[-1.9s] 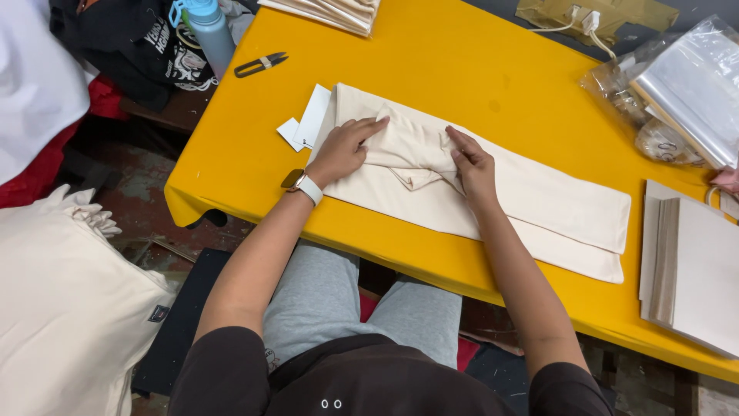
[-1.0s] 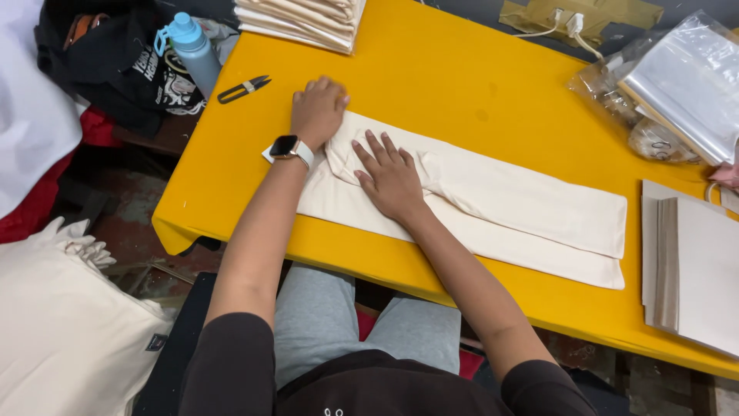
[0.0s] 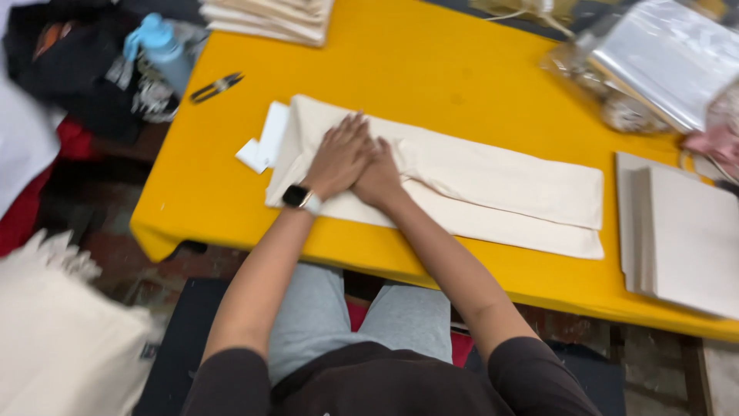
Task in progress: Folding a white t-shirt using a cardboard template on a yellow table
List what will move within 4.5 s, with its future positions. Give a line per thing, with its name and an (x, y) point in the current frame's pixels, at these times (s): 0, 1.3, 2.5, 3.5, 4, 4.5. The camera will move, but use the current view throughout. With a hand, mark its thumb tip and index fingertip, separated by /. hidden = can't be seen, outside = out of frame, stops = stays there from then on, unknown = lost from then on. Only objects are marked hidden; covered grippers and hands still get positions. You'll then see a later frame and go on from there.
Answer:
cream t-shirt with hang tags: (436, 183) (376, 160) (416, 183) (411, 179) stops
left hand: (370, 149)/(368, 123) (369, 165)/(373, 143) (368, 156)/(370, 148) (373, 112)/(382, 99) (365, 113)/(353, 124) (363, 117)/(360, 115)
right hand: (340, 171)/(338, 148) (394, 82)/(390, 64) (479, 155)/(482, 157) (468, 124)/(466, 116) (483, 134)/(480, 139) (462, 131)/(464, 130)

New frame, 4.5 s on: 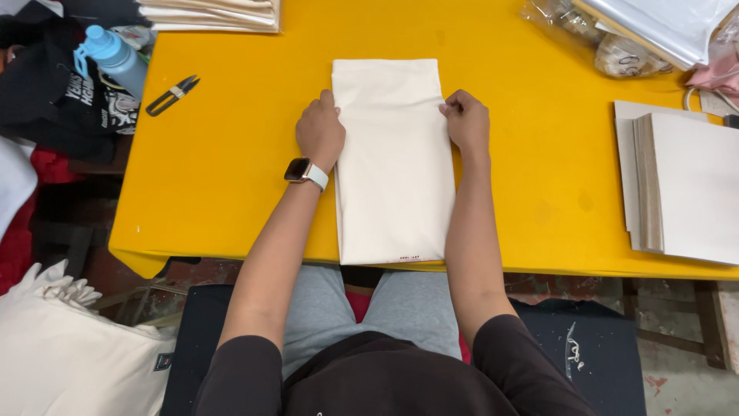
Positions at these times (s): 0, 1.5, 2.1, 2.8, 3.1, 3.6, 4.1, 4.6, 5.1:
cream t-shirt with hang tags: (393, 162) (391, 165) (392, 165) (459, 48) (442, 178) (438, 187) (436, 171) (427, 157) (430, 164)
left hand: (333, 109)/(331, 108) (351, 119)/(334, 117) (346, 107)/(339, 107) outside/(333, 14) (395, 207)/(387, 194) (414, 217)/(419, 211) (425, 204)/(421, 206) (413, 208)/(420, 211) (482, 215)/(472, 215)

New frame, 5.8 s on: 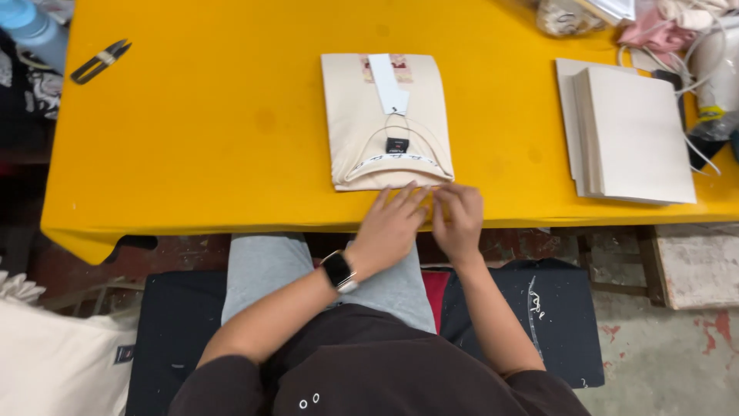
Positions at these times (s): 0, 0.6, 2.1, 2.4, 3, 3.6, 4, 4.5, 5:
cream t-shirt with hang tags: (387, 121) (378, 118) (387, 123) (386, 122) (382, 125) (361, 176) (332, 167) outside outside
left hand: (412, 212)/(419, 192) (333, 187)/(336, 188) (330, 180)/(339, 164) (395, 213)/(412, 200) (431, 212)/(432, 197) (330, 196)/(313, 182) (296, 205)/(279, 185) outside outside
right hand: (433, 195)/(430, 189) (357, 163)/(366, 157) (488, 194)/(481, 182) (450, 178)/(456, 170) (450, 189)/(451, 182) (408, 208)/(400, 209) (359, 173)/(375, 151) outside (324, 107)/(318, 92)

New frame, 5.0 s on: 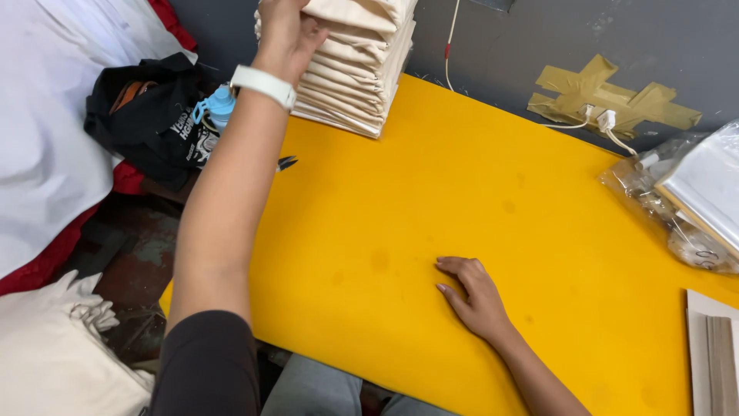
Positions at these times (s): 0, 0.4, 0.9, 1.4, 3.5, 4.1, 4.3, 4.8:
cream t-shirt with hang tags: (55, 358) (55, 358) (55, 358) (51, 399) (425, 255) (471, 273) (477, 276) (491, 269)
left hand: outside (116, 213)/(117, 201) outside outside (698, 213)/(670, 211) (326, 277)/(315, 278) (291, 366)/(301, 362) (363, 333)/(376, 313)
right hand: (440, 286)/(438, 268) (442, 292)/(438, 277) (268, 382)/(246, 378) outside outside/(607, 414) outside outside outside

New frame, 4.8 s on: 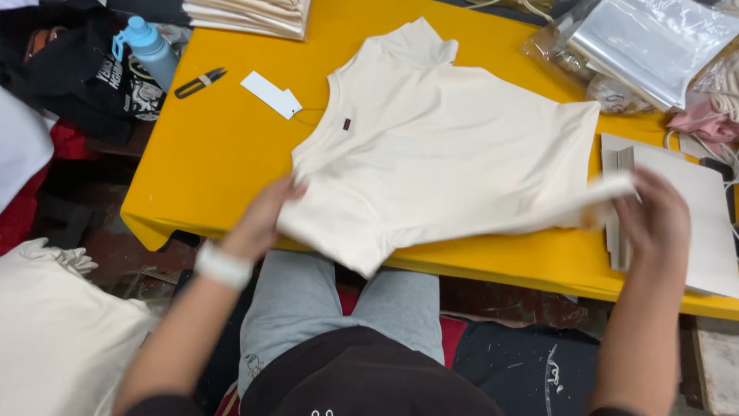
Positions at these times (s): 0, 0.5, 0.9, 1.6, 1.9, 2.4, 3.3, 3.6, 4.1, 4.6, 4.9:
cream t-shirt with hang tags: (439, 150) outside (424, 140) (417, 176) (433, 164) (429, 158) (429, 157) (415, 128) (410, 131) (406, 153) (427, 164)
left hand: (311, 184)/(324, 174) outside (274, 216)/(276, 223) (282, 99)/(273, 113) (326, 66)/(315, 69) (311, 32)/(300, 66) (254, 86)/(255, 101) (288, 234)/(280, 237) (304, 253)/(285, 248) (273, 246)/(263, 248) (288, 218)/(270, 224)
right hand: (637, 181)/(636, 165) outside (616, 255)/(614, 246) (546, 136)/(558, 123) (577, 97)/(584, 101) (466, 9)/(466, 5) (378, 20)/(374, 6) (275, 140)/(259, 146) (262, 166)/(250, 161) (356, 244)/(352, 240) (385, 268)/(385, 268)

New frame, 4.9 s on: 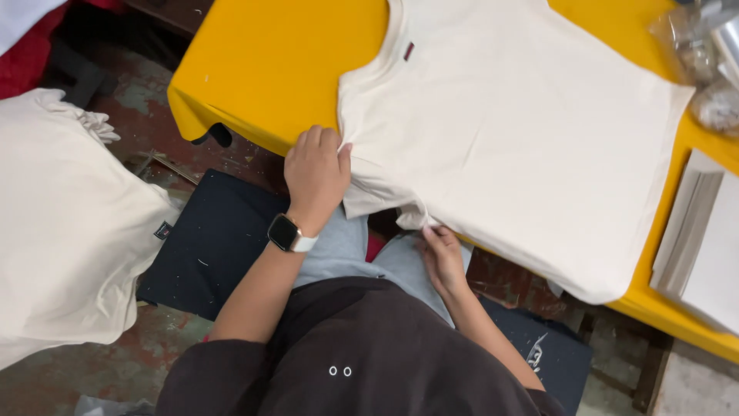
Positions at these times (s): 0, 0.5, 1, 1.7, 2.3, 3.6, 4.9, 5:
cream t-shirt with hang tags: (514, 133) (508, 139) (503, 120) (506, 112) (510, 126) (503, 129) (480, 96) (484, 96)
left hand: (355, 151)/(334, 152) (329, 157)/(324, 162) (324, 159)/(321, 168) (351, 187)/(345, 185) (333, 192)/(341, 196) (374, 150)/(368, 109) outside outside
right hand: (429, 230)/(428, 230) (419, 259)/(410, 249) (340, 111)/(333, 104) (331, 88)/(334, 84) (332, 95)/(337, 89) (408, 237)/(401, 230) outside outside

